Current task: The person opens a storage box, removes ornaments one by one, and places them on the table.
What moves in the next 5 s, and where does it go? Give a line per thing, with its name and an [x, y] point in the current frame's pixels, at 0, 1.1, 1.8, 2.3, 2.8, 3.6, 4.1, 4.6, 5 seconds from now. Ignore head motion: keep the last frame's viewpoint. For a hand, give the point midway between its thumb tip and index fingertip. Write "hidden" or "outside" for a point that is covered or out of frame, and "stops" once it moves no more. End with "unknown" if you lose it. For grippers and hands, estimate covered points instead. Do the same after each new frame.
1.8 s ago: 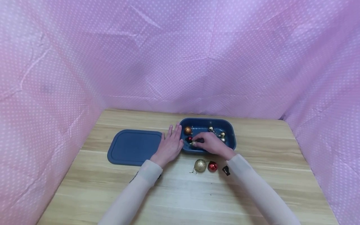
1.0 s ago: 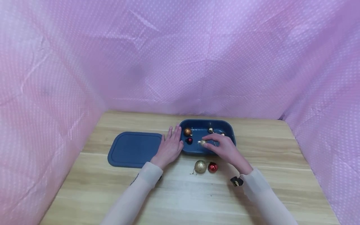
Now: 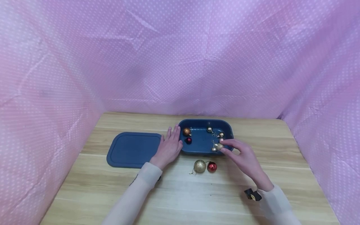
small glittery gold ball ornament: [220, 147] [228, 163] [224, 165] stops
right hand: [220, 147] [228, 163] [223, 166] [223, 167] [224, 168] [225, 146] [215, 144] [213, 148] [212, 149]

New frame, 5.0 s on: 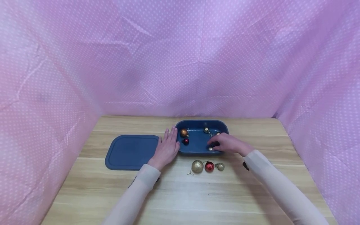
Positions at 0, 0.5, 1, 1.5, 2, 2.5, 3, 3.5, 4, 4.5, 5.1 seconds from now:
small smooth gold ball ornament: [210, 149] [210, 148] [211, 148] [210, 145] [210, 142] [212, 143] [217, 145] [226, 148] [230, 153] [228, 161] [227, 164]
right hand: [209, 149] [209, 150] [210, 150] [209, 145] [210, 143] [212, 144] [218, 146] [228, 149] [232, 155] [229, 163] [226, 166]

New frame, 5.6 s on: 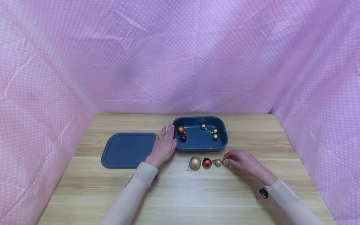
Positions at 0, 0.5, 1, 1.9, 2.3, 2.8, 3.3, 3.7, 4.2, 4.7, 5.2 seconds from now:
small dark red ball ornament: [183, 137] [183, 137] [183, 137] [183, 137] [183, 137] [183, 137] [183, 137] [183, 139] [183, 140] [186, 136] [191, 134]
right hand: [225, 161] [233, 139] [226, 134] [199, 132] [188, 133] [181, 134] [181, 137] [180, 139] [180, 141] [183, 137] [190, 135]

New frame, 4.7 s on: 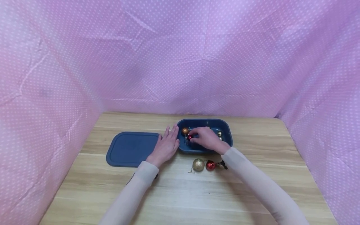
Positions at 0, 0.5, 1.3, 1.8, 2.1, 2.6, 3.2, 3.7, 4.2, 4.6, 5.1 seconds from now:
small dark red ball ornament: [190, 137] [196, 135] [209, 137] [221, 140] [226, 143] [234, 147] [242, 154] [245, 160] [244, 161] [242, 163] [241, 164]
right hand: [188, 138] [194, 137] [209, 139] [221, 142] [227, 144] [235, 148] [244, 156] [245, 161] [245, 164] [243, 164] [242, 165]

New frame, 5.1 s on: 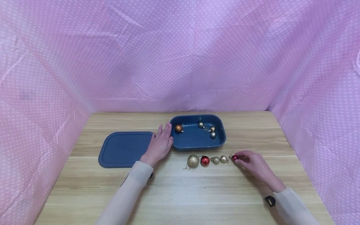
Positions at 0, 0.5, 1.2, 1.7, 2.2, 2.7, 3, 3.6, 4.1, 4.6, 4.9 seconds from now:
right hand: [235, 159] [237, 155] [230, 141] [209, 134] [194, 130] [184, 128] [179, 129] [176, 131] stops

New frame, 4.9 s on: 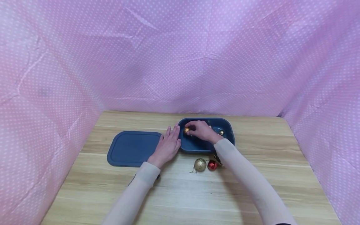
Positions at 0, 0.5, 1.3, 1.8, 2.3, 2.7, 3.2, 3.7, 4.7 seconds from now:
orange ball ornament: [187, 130] [189, 126] [198, 125] [202, 127] [208, 130] [215, 132] [222, 135] [232, 137] [249, 148]
right hand: [184, 130] [187, 126] [197, 125] [202, 127] [208, 129] [214, 132] [222, 135] [234, 137] [252, 149]

